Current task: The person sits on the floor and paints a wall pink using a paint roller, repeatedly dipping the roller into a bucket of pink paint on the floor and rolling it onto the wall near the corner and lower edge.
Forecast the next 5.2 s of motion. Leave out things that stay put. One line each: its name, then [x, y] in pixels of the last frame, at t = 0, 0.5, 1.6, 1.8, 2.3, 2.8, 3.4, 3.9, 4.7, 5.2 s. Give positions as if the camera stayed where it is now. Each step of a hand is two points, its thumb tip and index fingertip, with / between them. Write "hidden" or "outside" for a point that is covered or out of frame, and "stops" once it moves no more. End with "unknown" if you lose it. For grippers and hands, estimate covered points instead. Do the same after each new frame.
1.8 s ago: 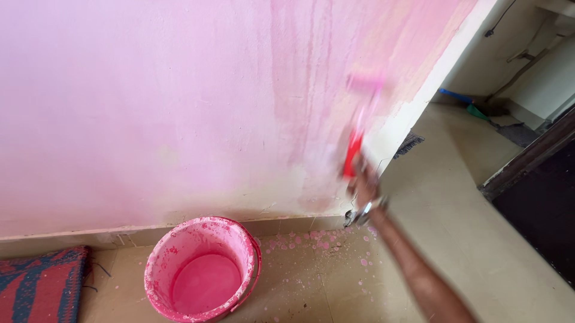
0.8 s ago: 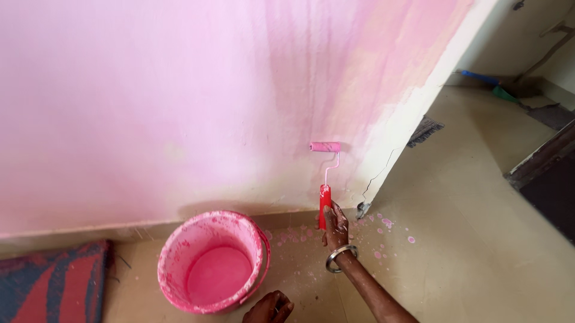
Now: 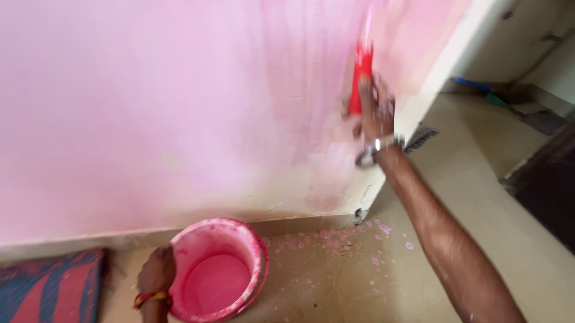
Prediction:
small paint roller with red handle: [365, 47] [352, 117] [335, 166] [375, 76] [365, 157] [367, 158] [363, 143] [380, 131] [435, 92] outside
pink paint bucket: [216, 270] [258, 281] [263, 282] [263, 281] [261, 280] [261, 282] [264, 273] [265, 263] stops
left hand: [177, 232]/[174, 238] [229, 234]/[226, 240] [228, 238]/[224, 246] [228, 241]/[224, 248] [229, 238]/[223, 241] [228, 238]/[222, 238] [231, 234]/[226, 234] [234, 227]/[225, 226] stops
right hand: [363, 79]/[359, 80] [355, 139]/[353, 133] [328, 186]/[326, 190] [368, 102]/[360, 108] [354, 182]/[365, 167] [365, 175]/[364, 172] [356, 159]/[356, 160] [368, 149]/[364, 152] [428, 116]/[420, 119] outside/[511, 5]

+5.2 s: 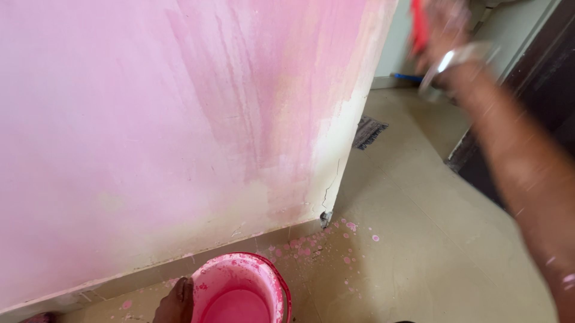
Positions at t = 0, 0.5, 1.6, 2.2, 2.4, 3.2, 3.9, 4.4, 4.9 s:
small paint roller with red handle: [417, 7] [370, 105] [367, 91] [333, 199] [302, 170] [284, 154] [277, 282] [236, 302] [250, 286]
pink paint bucket: [238, 297] [238, 300] [237, 303] [238, 300] [236, 297] [235, 304] [240, 307] stops
left hand: [198, 264]/[189, 263] [197, 266]/[192, 267] [195, 269]/[192, 270] [196, 264]/[195, 267] [195, 265]/[194, 268] [193, 266]/[193, 272] [193, 276]/[191, 286] [195, 279]/[193, 287] [192, 280]/[190, 290]
right hand: [424, 4]/[411, 22] [372, 127]/[362, 136] [369, 110]/[361, 116] [334, 209]/[329, 214] [306, 186]/[301, 190] [279, 174]/[282, 170] [300, 288]/[292, 263] [246, 301]/[228, 293] [268, 287]/[261, 271]

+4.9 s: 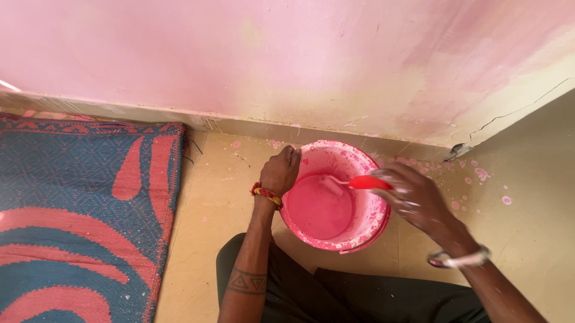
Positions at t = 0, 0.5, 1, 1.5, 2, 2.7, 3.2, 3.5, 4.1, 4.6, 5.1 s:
small paint roller with red handle: [356, 183] [381, 195] [379, 197] [378, 197] [379, 196] [380, 197] [375, 201] [376, 203] [375, 194] [452, 143] outside
pink paint bucket: [332, 196] [330, 196] [328, 197] [328, 197] [328, 197] [323, 198] [314, 197] [312, 197] [321, 190] [332, 181] [336, 185]
left hand: [298, 151]/[293, 159] [294, 152]/[289, 159] [293, 152]/[287, 159] [292, 152]/[287, 159] [291, 152]/[286, 159] [288, 152]/[283, 159] [284, 151]/[280, 156] [283, 151]/[278, 155] [293, 144]/[286, 143] [303, 139]/[293, 136] [306, 140]/[299, 145]
right hand: [374, 193]/[373, 175] [415, 218]/[421, 203] [412, 220]/[417, 205] [412, 221]/[417, 205] [412, 219]/[417, 203] [408, 220]/[415, 199] [400, 225]/[408, 202] [399, 226]/[407, 205] [391, 220]/[397, 208] [448, 170]/[451, 163] outside

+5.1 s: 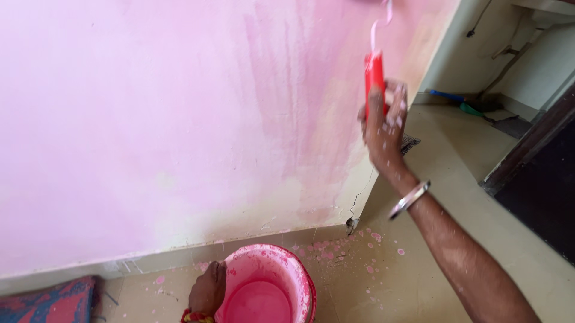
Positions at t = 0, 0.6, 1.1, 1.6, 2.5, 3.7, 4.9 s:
small paint roller with red handle: [374, 59] [329, 179] [327, 183] [390, 82] [371, 140] [358, 193] [381, 168]
pink paint bucket: [264, 289] [264, 300] stops
right hand: [374, 85]/[379, 84] [329, 198]/[328, 193] [325, 202]/[325, 197] [385, 95]/[392, 89] [364, 160]/[369, 153] [355, 208]/[359, 198] [379, 181]/[378, 186]

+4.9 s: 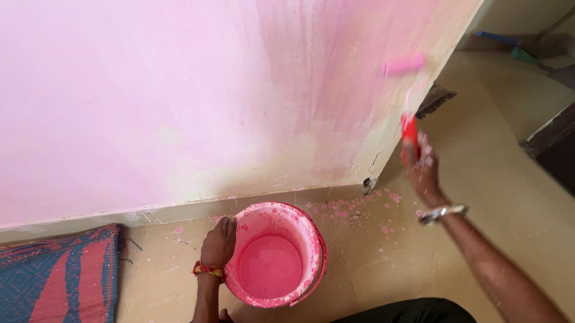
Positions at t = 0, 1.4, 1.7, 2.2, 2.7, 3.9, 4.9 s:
small paint roller with red handle: [409, 120] [383, 0] [371, 36] [361, 157] [331, 1] outside outside
right hand: [405, 136]/[403, 141] [386, 46]/[387, 40] [367, 74]/[369, 67] [359, 168]/[361, 166] [331, 30]/[340, 18] [347, 37]/[347, 44] outside

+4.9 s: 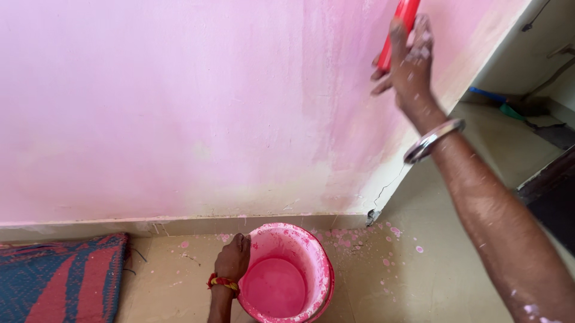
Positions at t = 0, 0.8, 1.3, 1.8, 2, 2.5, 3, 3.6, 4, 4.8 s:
small paint roller with red handle: [409, 5] [382, 18] [336, 127] outside outside [326, 145] outside [321, 102] [340, 2] [350, 69]
pink paint bucket: [282, 273] [283, 266] [281, 268] [283, 257] [283, 252] [282, 257] [282, 261] [283, 264] [284, 266] [282, 271]
right hand: [395, 24]/[417, 14] [368, 52]/[374, 54] [324, 148]/[334, 140] [349, 30]/[361, 27] [357, 1]/outside [318, 168]/[330, 152] [328, 16]/[336, 19] [317, 127]/[320, 126] [330, 41]/[339, 45] [338, 100]/[340, 106]

